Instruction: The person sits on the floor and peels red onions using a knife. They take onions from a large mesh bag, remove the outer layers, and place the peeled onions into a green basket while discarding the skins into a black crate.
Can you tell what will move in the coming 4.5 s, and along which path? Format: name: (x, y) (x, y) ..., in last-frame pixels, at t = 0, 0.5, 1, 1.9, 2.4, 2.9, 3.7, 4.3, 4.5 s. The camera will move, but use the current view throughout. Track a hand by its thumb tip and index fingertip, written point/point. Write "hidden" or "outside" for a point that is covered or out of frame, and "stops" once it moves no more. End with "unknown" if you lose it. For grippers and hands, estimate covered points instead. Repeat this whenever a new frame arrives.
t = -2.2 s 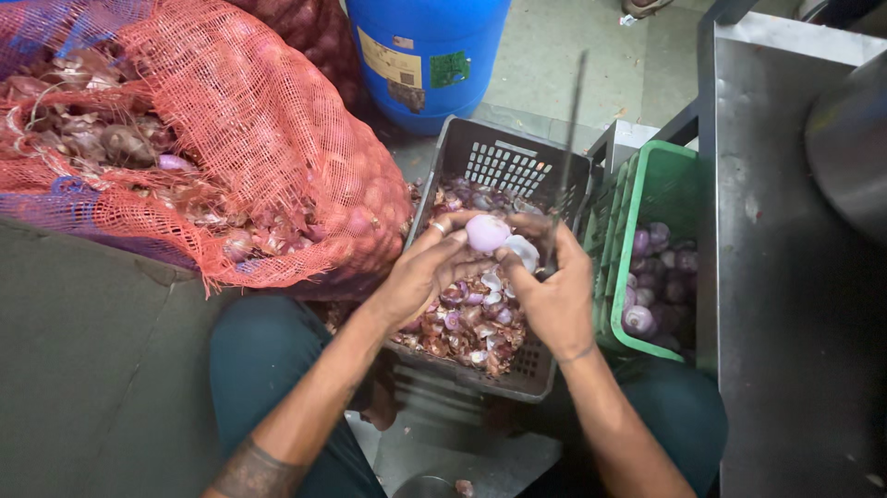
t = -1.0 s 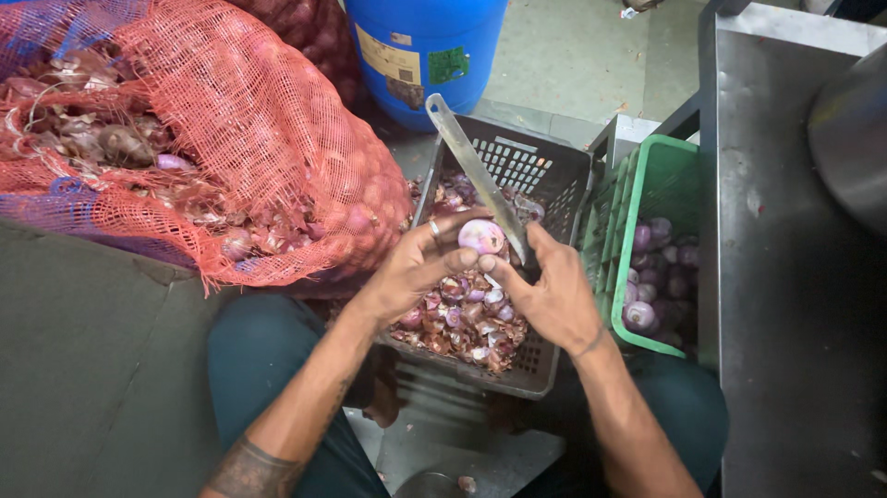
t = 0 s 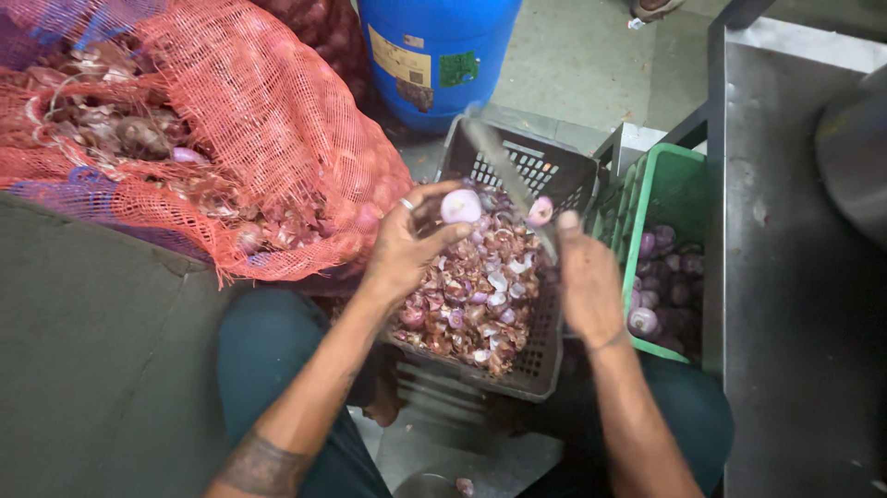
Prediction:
long steel knife: (520, 194) (520, 233) (521, 264) (516, 271) (518, 261) (531, 201) (526, 205) (553, 185) (539, 199)
pale purple onion: (462, 209) (603, 252) (737, 318) hidden hidden hidden hidden hidden hidden
small red onion: (249, 237) (249, 237) (249, 237) hidden hidden (482, 238) (480, 235) (489, 250) (487, 244)
left hand: (470, 231)/(461, 187) (605, 280)/(609, 230) (731, 335)/(740, 306) (300, 232)/(291, 227) (300, 235)/(289, 205) (479, 254)/(487, 207) (469, 255)/(485, 211) (480, 265)/(499, 224) (472, 254)/(482, 215)
right hand: (567, 217)/(550, 262) (517, 267)/(547, 280) (521, 279)/(562, 301) (523, 299)/(547, 290) (527, 288)/(548, 275) (538, 235)/(534, 254) (519, 253)/(536, 252) (524, 251)/(532, 254) (523, 248)/(533, 240)

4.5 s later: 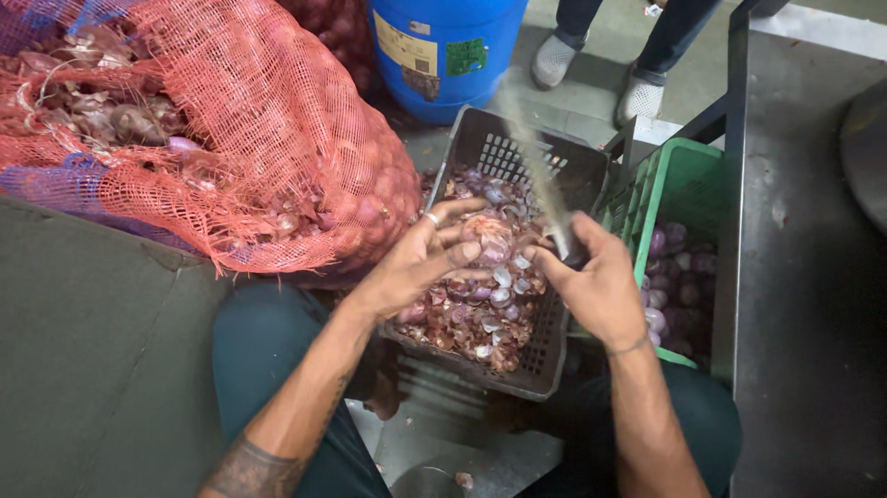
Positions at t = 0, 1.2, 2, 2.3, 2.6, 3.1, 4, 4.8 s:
long steel knife: (545, 194) (498, 216) (484, 218) (487, 212) (489, 212) (541, 196) (507, 199) (516, 186)
small red onion: (488, 239) (484, 251) (480, 249) (480, 245) (485, 246) (463, 213) (496, 238) (489, 233)
left hand: (473, 250)/(485, 209) (477, 275)/(492, 223) (478, 267)/(495, 224) (483, 265)/(494, 226) (495, 265)/(498, 223) (467, 226)/(454, 192) (488, 264)/(503, 215) (476, 226)/(478, 208)
right hand: (526, 244)/(538, 236) (487, 283)/(519, 263) (491, 273)/(500, 262) (497, 267)/(497, 265) (504, 243)/(501, 268) (544, 227)/(555, 247) (505, 246)/(502, 236) (524, 227)/(511, 257)

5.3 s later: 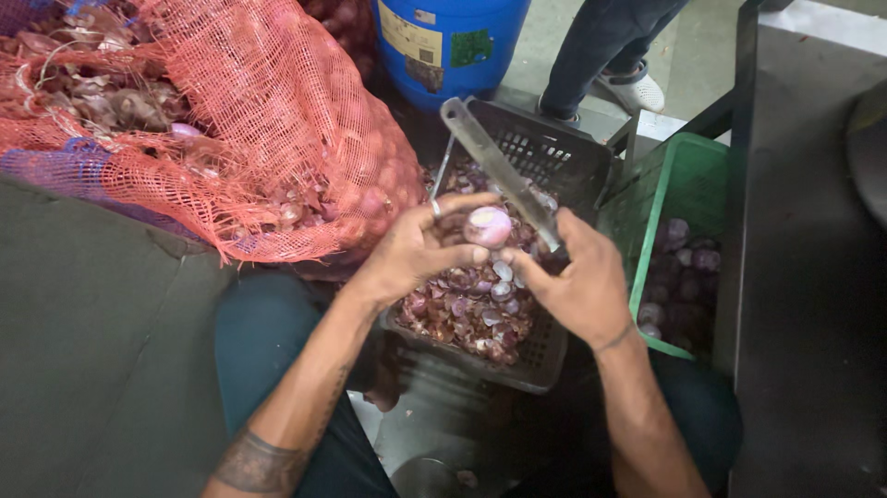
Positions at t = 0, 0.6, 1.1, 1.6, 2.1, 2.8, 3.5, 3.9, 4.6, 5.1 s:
long steel knife: (521, 198) (510, 187) (509, 210) (515, 208) (520, 195) (524, 191) (535, 187) (537, 192) (524, 241) (498, 297)
small red onion: (488, 227) (490, 217) (481, 226) (461, 220) (488, 249) (488, 237) (488, 234) (473, 220) (458, 204) hidden
left hand: (482, 258)/(493, 196) (486, 245)/(497, 198) (485, 255)/(488, 206) (463, 234)/(469, 197) (492, 267)/(498, 230) (489, 246)/(497, 216) (483, 232)/(501, 230) (451, 206)/(487, 212) (455, 203)/(452, 188) (724, 330)/(722, 239)
right hand: (506, 255)/(544, 241) (495, 242)/(517, 227) (524, 238)/(528, 282) (533, 228)/(550, 260) (515, 259)/(506, 238) (513, 248)/(508, 224) (521, 248)/(517, 233) (517, 248)/(534, 224) (518, 278)/(530, 262) (486, 306)/(500, 293)

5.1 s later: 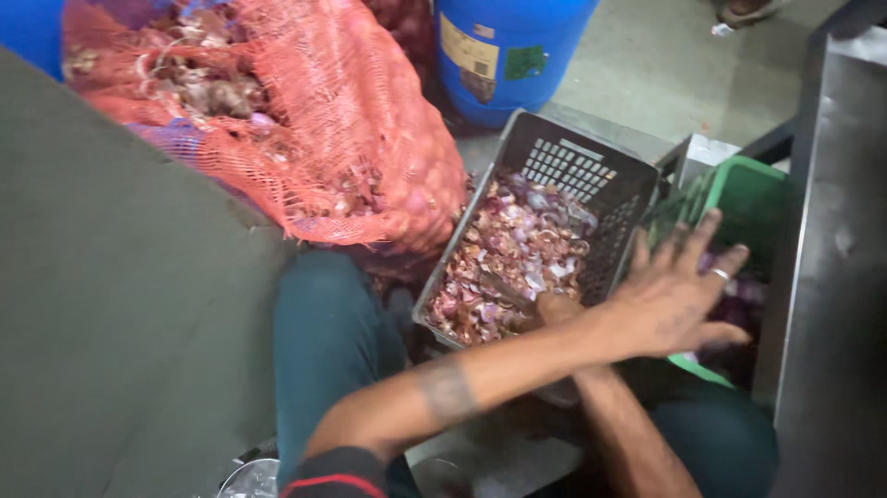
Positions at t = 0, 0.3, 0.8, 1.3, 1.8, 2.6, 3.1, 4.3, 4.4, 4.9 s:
long steel knife: (513, 296) (500, 288) (503, 299) (509, 295) (549, 263) (580, 192) (535, 210) (566, 198) (572, 200) (549, 198)
large red onion: hidden hidden hidden (375, 168) (445, 199) (498, 244) (504, 232) (498, 220) (491, 214) (504, 230)
left hand: (743, 339)/(744, 246) (413, 199)/(394, 209) (373, 202)/(395, 168) (371, 217)/(375, 188) (454, 224)/(443, 177) (504, 265)/(499, 225) (512, 256)/(511, 214) (485, 209)/(502, 197) (480, 201)/(498, 196) (494, 209)/(516, 224)
right hand: (501, 304)/(516, 293) (506, 322)/(530, 316) (503, 327)/(527, 321) (511, 326)/(532, 313) (538, 282)/(556, 285) (555, 226)/(553, 228) (523, 235)/(524, 232) (541, 230)/(540, 222) (545, 238)/(544, 227) (534, 234)/(536, 224)

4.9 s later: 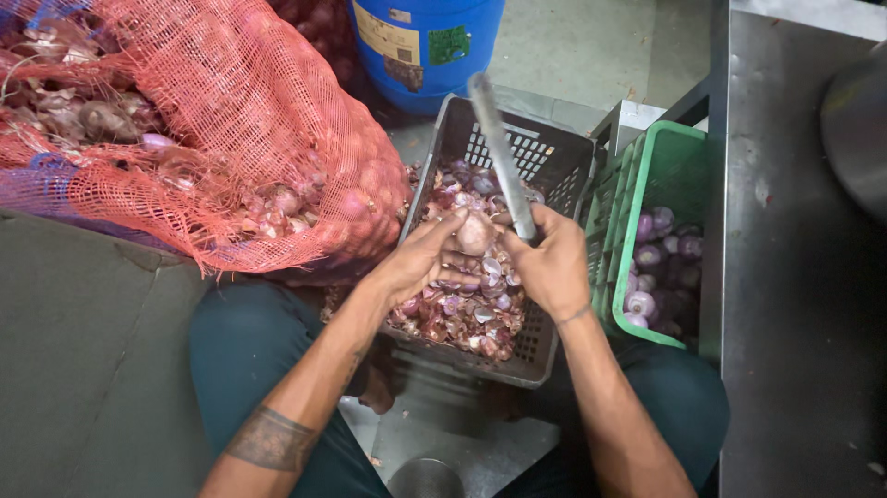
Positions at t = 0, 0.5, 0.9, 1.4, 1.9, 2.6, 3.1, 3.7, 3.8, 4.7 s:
long steel knife: (514, 196) (533, 209) (524, 188) (506, 191) (502, 191) (500, 184) (521, 175) (529, 188) (511, 190) (511, 185)
large red onion: (473, 232) (470, 214) (476, 213) (486, 221) (491, 223) (491, 218) (482, 220) (468, 202) (471, 203) (493, 221)
left hand: (459, 212)/(484, 225) (454, 213)/(475, 190) (458, 225)/(481, 182) (466, 235)/(491, 189) (471, 239)/(489, 189) (484, 243)/(488, 189) (499, 246)/(485, 198) (453, 205)/(467, 193) (448, 206)/(470, 189) (470, 223)/(499, 199)
right hand: (502, 235)/(504, 225) (538, 225)/(529, 233) (523, 226)/(527, 241) (485, 257)/(509, 241) (481, 251)/(508, 239) (502, 223)/(497, 254) (521, 211)/(507, 236) (504, 232)/(529, 243) (490, 245)/(514, 238) (480, 251)/(508, 225)

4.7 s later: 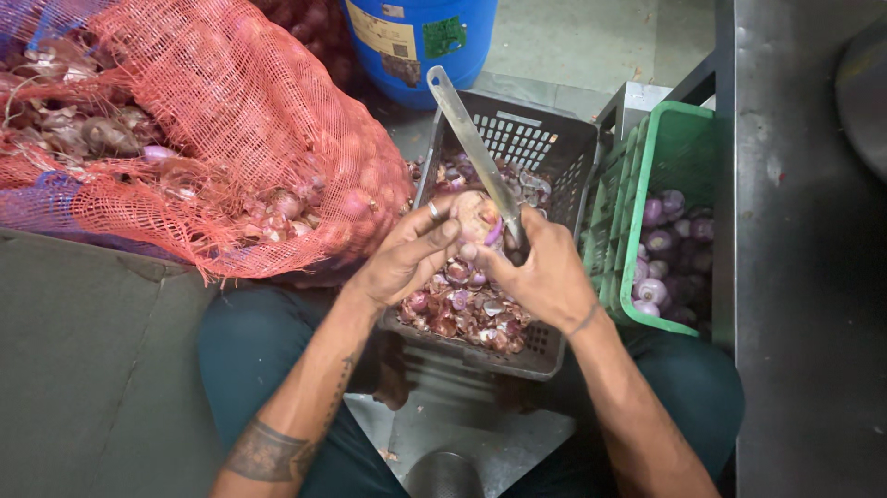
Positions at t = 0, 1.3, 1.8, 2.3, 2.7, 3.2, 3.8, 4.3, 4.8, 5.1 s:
long steel knife: (493, 183) (477, 184) (489, 178) (516, 187) (486, 179) (502, 182) (455, 203) (486, 194) (427, 260) (458, 286)
large red onion: (477, 220) (471, 206) (472, 214) (458, 209) (455, 227) (448, 235) (456, 243) (433, 199) (555, 207) (648, 276)
left hand: (453, 224)/(483, 197) (467, 228)/(468, 176) (486, 243)/(467, 189) (440, 212)/(458, 193) (429, 199)/(472, 223) (432, 201)/(465, 216) (441, 212)/(468, 211) (400, 184)/(451, 217) (533, 209)/(526, 196) (636, 234)/(601, 213)
right hand: (465, 251)/(494, 224) (477, 233)/(479, 232) (505, 212)/(505, 255) (514, 220)/(538, 229) (486, 239)/(494, 207) (509, 225)/(521, 229) (479, 236)/(494, 250) (519, 228)/(517, 257) (456, 297)/(464, 271) (473, 312)/(494, 294)

